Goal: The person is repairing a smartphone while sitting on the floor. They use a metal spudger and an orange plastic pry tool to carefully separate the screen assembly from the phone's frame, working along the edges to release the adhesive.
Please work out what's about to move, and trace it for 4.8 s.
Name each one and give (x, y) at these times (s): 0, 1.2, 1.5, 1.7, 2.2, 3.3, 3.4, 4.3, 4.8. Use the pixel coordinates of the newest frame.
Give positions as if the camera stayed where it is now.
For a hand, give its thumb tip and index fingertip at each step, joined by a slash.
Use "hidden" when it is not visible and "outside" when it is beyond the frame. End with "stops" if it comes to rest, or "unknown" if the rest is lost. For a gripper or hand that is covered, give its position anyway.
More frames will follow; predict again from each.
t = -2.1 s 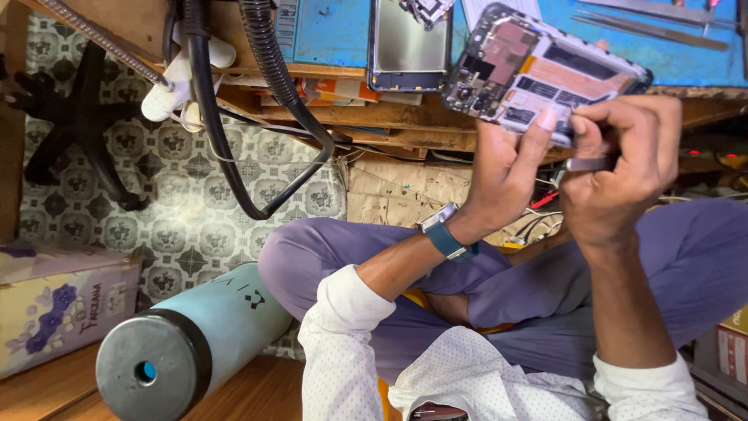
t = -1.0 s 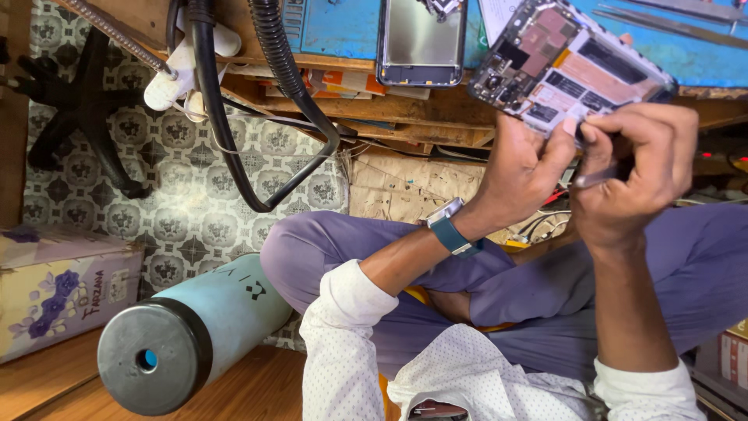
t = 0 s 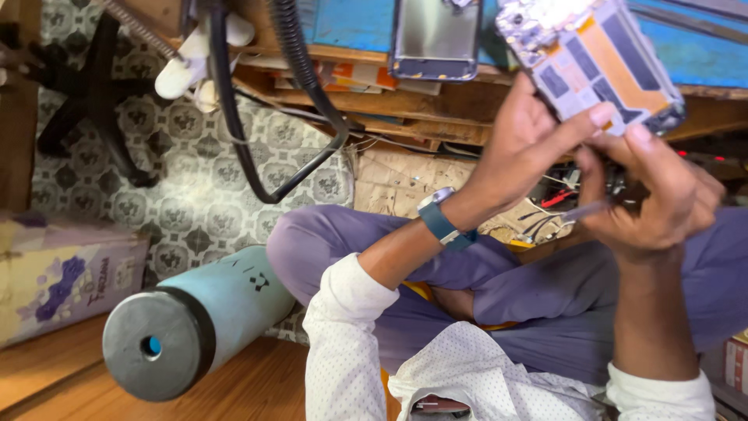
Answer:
smartphone frame with circuit board: (590, 61) (609, 67) (623, 66) (620, 68) (606, 85) (575, 89) (545, 86) (518, 88) (517, 86)
flat metal spudger: (588, 209) (614, 176) (641, 181) (638, 188) (612, 228) (591, 168) (575, 205) (534, 321) hidden
left hand: (586, 120)/(571, 78) (598, 145)/(592, 115) (602, 149)/(608, 90) (608, 153)/(614, 90) (577, 106)/(595, 95) (512, 77)/(575, 76) (496, 61)/(570, 63) (428, 53)/(554, 23) (448, 47)/(555, 44)
right hand: (581, 144)/(620, 125) (610, 140)/(619, 136) (609, 131)/(680, 101) (609, 130)/(675, 96) (634, 154)/(657, 111) (588, 108)/(593, 103) (571, 119)/(581, 121) (536, 253)/(565, 254) unknown

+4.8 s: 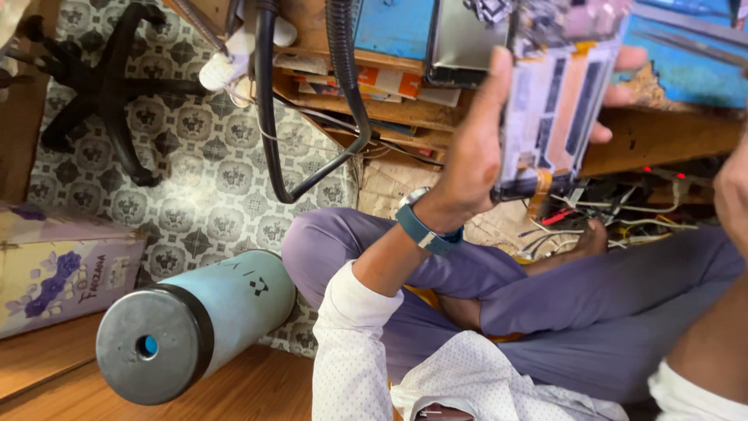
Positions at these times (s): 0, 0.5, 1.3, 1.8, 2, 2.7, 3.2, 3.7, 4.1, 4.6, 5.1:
smartphone frame with circuit board: (557, 94) (568, 92) (581, 100) (582, 101) (603, 111) (608, 131) (629, 154) (634, 145) (644, 147) (649, 153) (655, 145)
phone screen panel with orange flex cable: hidden hidden hidden hidden hidden (590, 127) (611, 151) (612, 141) (626, 142) (641, 143) (656, 145)
left hand: (494, 52)/(596, 56) (510, 68)/(600, 65) (537, 92)/(594, 68) (571, 123)/(547, 35) (609, 141)/(542, 42) (639, 163)/(579, 68) (672, 178)/(578, 64) (645, 172)/(576, 55) (653, 208)/(620, 56) (623, 222)/(626, 125) (628, 171)/(595, 75)

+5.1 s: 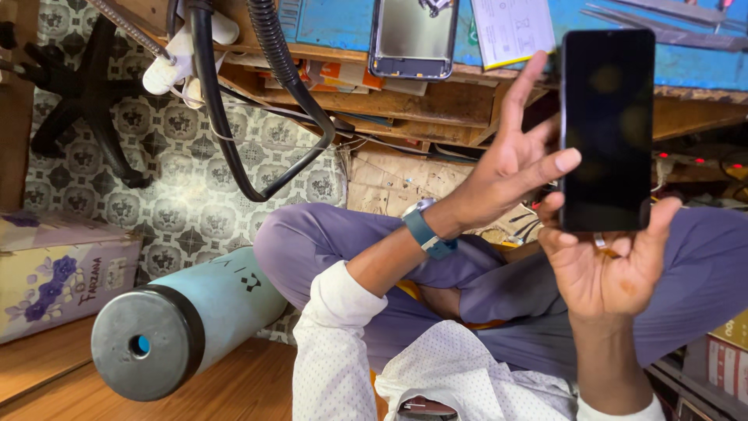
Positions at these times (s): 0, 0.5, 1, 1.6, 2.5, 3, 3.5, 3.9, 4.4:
smartphone frame with circuit board: (605, 131) (587, 130) (581, 125) (581, 131) (536, 135) (546, 138) (534, 133) (534, 128) (530, 117)
phone screen panel with orange flex cable: (607, 131) (591, 130) hidden hidden hidden hidden hidden hidden hidden
left hand: (573, 161)/(540, 63) (595, 199)/(579, 72) (597, 197)/(537, 67) (598, 193)/(547, 71) (597, 169)/(515, 114) (595, 176)/(516, 113) (580, 172)/(512, 105) (580, 169)/(512, 97) (575, 159)/(514, 87)
right hand: (678, 206)/(619, 201) (644, 215)/(600, 192) (586, 236)/(593, 227) (586, 237)/(595, 224) (554, 191)/(607, 173) (563, 171)/(616, 173) (553, 179)/(624, 194) (565, 173)/(614, 182) (568, 194)/(599, 180)

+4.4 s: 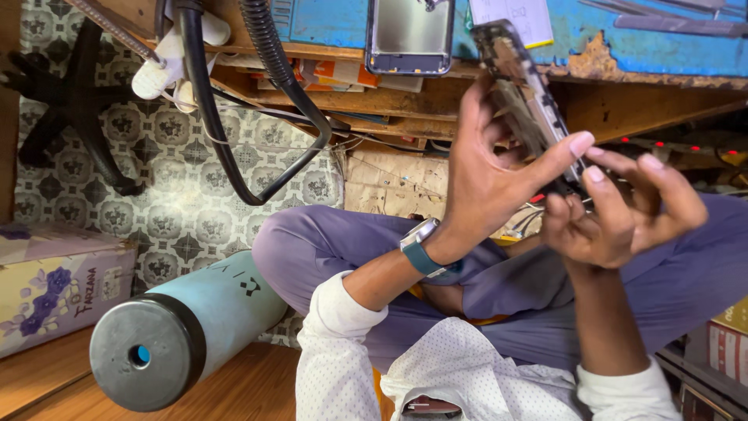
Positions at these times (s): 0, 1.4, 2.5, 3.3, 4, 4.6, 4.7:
smartphone frame with circuit board: (528, 108) (550, 112) (576, 127) (558, 132) (516, 113) stops
left hand: (577, 149)/(511, 77) (584, 158)/(534, 74) (591, 191)/(552, 79) (582, 190)/(550, 82) (461, 90)/(513, 85) (457, 75)/(510, 68) (458, 76)/(510, 70)
right hand: (569, 185)/(601, 170) (606, 204)/(674, 201) (614, 149)/(659, 71) (653, 113)/(708, 40) (626, 122)/(676, 51) (617, 123)/(665, 53) (617, 123)/(664, 55)

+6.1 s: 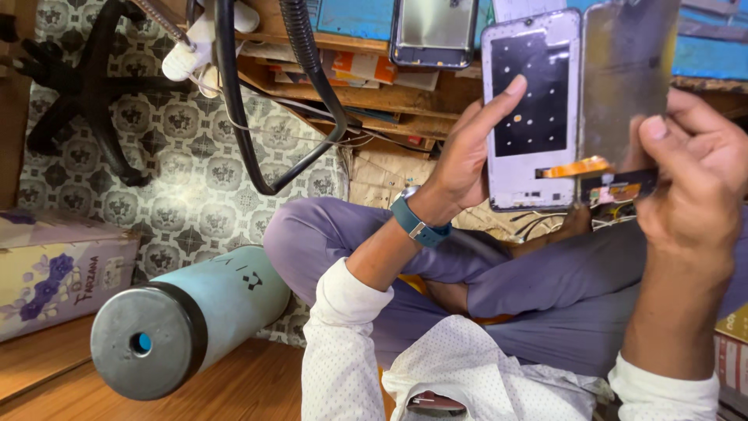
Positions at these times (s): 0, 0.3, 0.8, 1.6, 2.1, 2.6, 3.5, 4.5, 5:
smartphone frame with circuit board: (532, 111) (520, 103) (523, 106) (525, 105) (468, 90) (332, 16) (318, 52) (527, 78) (505, 70)
phone screen panel with orange flex cable: (625, 91) (609, 76) (602, 75) (621, 84) outside hidden hidden hidden hidden
flat metal spudger: (711, 33) (711, 33) (711, 33) (711, 33) (711, 33) (711, 33) (711, 33) (687, 28) (739, 105)
left hand: (515, 84)/(552, 94) (515, 86)/(549, 82) (519, 97)/(537, 86) (540, 105)/(551, 93) (404, 68)/(481, 22) (251, 68)/outside (217, 114)/outside (526, 97)/(490, 34) (504, 97)/(464, 42)
right hand: (647, 115)/(644, 88) (580, 157)/(598, 122) (623, 126)/(637, 118) (628, 110)/(640, 89) outside (636, 105)/(670, 64) (486, 70)/(505, 7) outside (692, 75)/(696, 60)

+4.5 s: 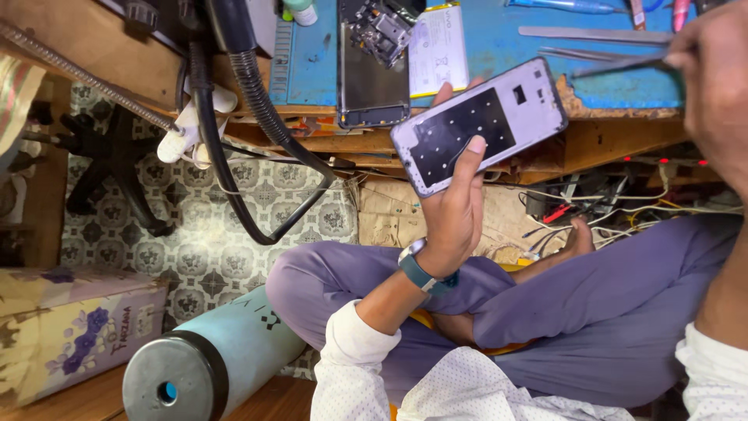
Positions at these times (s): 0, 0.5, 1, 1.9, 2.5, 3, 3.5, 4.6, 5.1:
smartphone frame with circuit board: (479, 126) (463, 117) (456, 125) (456, 125) (455, 132) (453, 129) (457, 131) (502, 109) (485, 105)
flat metal spudger: (625, 64) (653, 148) (597, 173) (564, 195) (542, 174) (524, 153) (539, 192) (604, 193) (568, 211)
left hand: (479, 144)/(441, 90) (464, 143)/(425, 96) (457, 148)/(423, 102) (458, 148)/(429, 102) (460, 151)/(430, 107) (461, 150)/(433, 108) (458, 151)/(429, 107) (491, 92)/(430, 32) (495, 87)/(427, 35)
right hand: (697, 67)/(697, 65) (629, 112)/(628, 99) (563, 132)/(556, 119) (545, 134)/(535, 115) (529, 121)/(521, 99) (507, 105)/(502, 87) (529, 136)/(521, 117) (576, 155)/(581, 135) (545, 159)/(543, 138)

